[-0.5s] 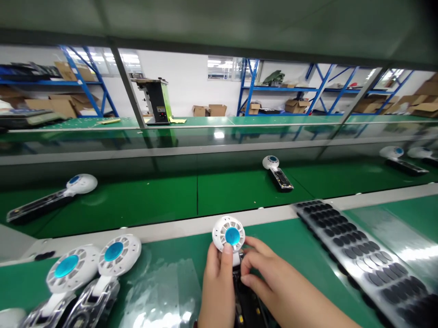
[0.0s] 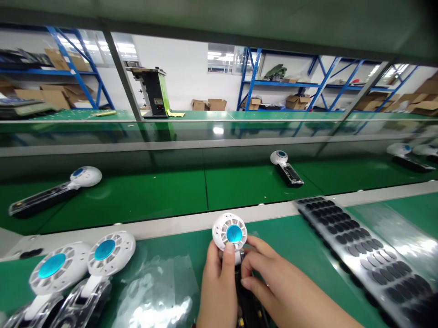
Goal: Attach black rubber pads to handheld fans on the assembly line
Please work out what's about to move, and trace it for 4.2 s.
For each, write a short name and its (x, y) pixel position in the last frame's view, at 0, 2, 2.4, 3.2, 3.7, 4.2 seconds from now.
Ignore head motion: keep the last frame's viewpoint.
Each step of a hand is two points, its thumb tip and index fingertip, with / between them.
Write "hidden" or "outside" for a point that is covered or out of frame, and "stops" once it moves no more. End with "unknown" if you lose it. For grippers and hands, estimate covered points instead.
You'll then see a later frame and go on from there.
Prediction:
white and black handheld fan: hidden hidden (243, 172) (296, 160) stops
white and black handheld fan: (59, 191) (59, 191) (127, 178) (251, 243) (242, 229) (252, 233)
left hand: (227, 240)/(230, 236) (190, 210)/(186, 198) (128, 187)/(125, 184) (242, 223)/(240, 230) (238, 224)/(234, 227) (233, 225)/(232, 222)

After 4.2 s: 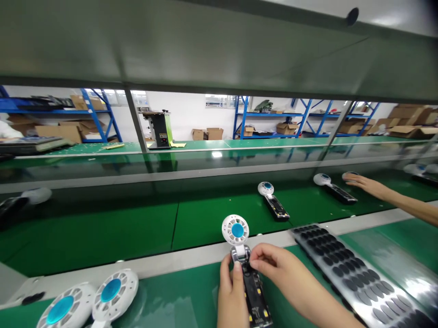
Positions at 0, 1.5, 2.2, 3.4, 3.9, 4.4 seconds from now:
white and black handheld fan: (244, 266) (243, 261) (249, 262) (317, 189) stops
left hand: (233, 259)/(232, 255) (232, 262)/(231, 257) (237, 265)/(230, 251) (208, 320)/(198, 286) outside/(180, 291) (183, 256)/(167, 242)
right hand: (253, 263)/(253, 267) (249, 267)/(248, 269) (249, 260)/(243, 241) (238, 295)/(230, 264) (245, 290)/(239, 260) (243, 287)/(238, 259)

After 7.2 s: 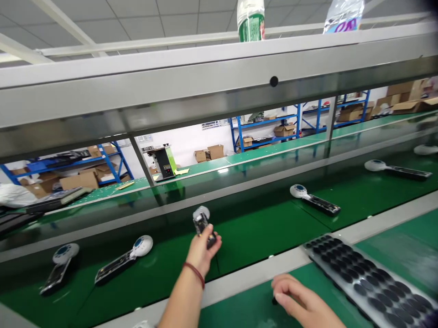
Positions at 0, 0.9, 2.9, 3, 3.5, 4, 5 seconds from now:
white and black handheld fan: (205, 227) (235, 288) (231, 269) (243, 253) (243, 223) (254, 227) (254, 227)
white and black handheld fan: (125, 260) (125, 260) (125, 260) (125, 260) (195, 241) (212, 294) (217, 283)
left hand: (210, 227)/(212, 230) outside/(238, 299) (237, 295)/(225, 269) (214, 263)/(205, 246) (202, 242)/(202, 245) (235, 278)/(235, 284) (226, 284)/(234, 283)
right hand: (274, 291)/(279, 303) (255, 297)/(256, 310) (253, 262)/(249, 251) (255, 241)/(252, 239) (247, 217)/(247, 217) outside (239, 274)/(242, 285)

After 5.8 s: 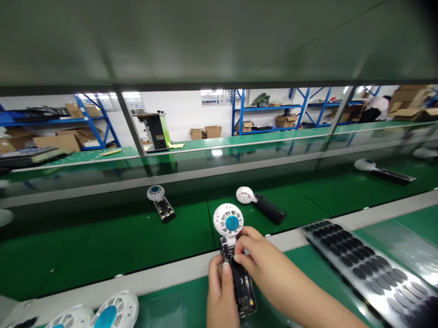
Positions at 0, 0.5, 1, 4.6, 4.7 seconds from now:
white and black handheld fan: (234, 257) (234, 257) (234, 258) (288, 197) (288, 197)
white and black handheld fan: (161, 202) (161, 202) (161, 202) (220, 278) (223, 275)
right hand: (241, 253)/(242, 264) (241, 254)/(242, 264) (239, 256)/(237, 264) (238, 270)/(239, 280) (239, 270)/(239, 280)

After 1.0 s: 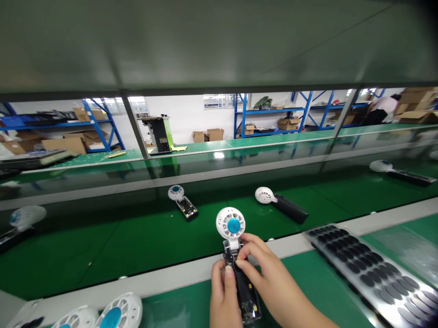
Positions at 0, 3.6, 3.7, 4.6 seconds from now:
white and black handheld fan: (237, 261) (292, 199) stops
white and black handheld fan: (183, 201) (226, 279) (228, 277) (229, 276)
right hand: (243, 259)/(241, 267) (242, 273)/(243, 283) (243, 274)/(243, 284) (243, 277)/(245, 289)

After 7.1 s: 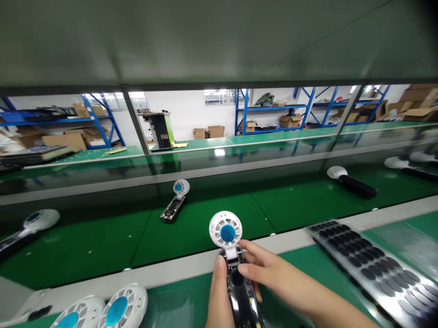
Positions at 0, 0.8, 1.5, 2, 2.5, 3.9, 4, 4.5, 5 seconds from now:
white and black handheld fan: (234, 266) (272, 228) (306, 194) stops
white and black handheld fan: (175, 200) (175, 200) (214, 242) (218, 282) (262, 315) (266, 302) stops
left hand: (220, 256)/(243, 255) (225, 247)/(238, 246) (207, 249)/(221, 235) (211, 244)/(222, 248) (233, 249)/(263, 277) (247, 257)/(254, 255) (248, 257)/(255, 255) (248, 257)/(251, 252) (245, 257)/(251, 253)
right hand: (237, 265)/(226, 251) (231, 193)/(231, 184) (234, 285)/(219, 291) outside/(282, 298) outside (278, 304)/(279, 317) (278, 307)/(279, 317) (279, 308)/(279, 318) (275, 313)/(260, 271)

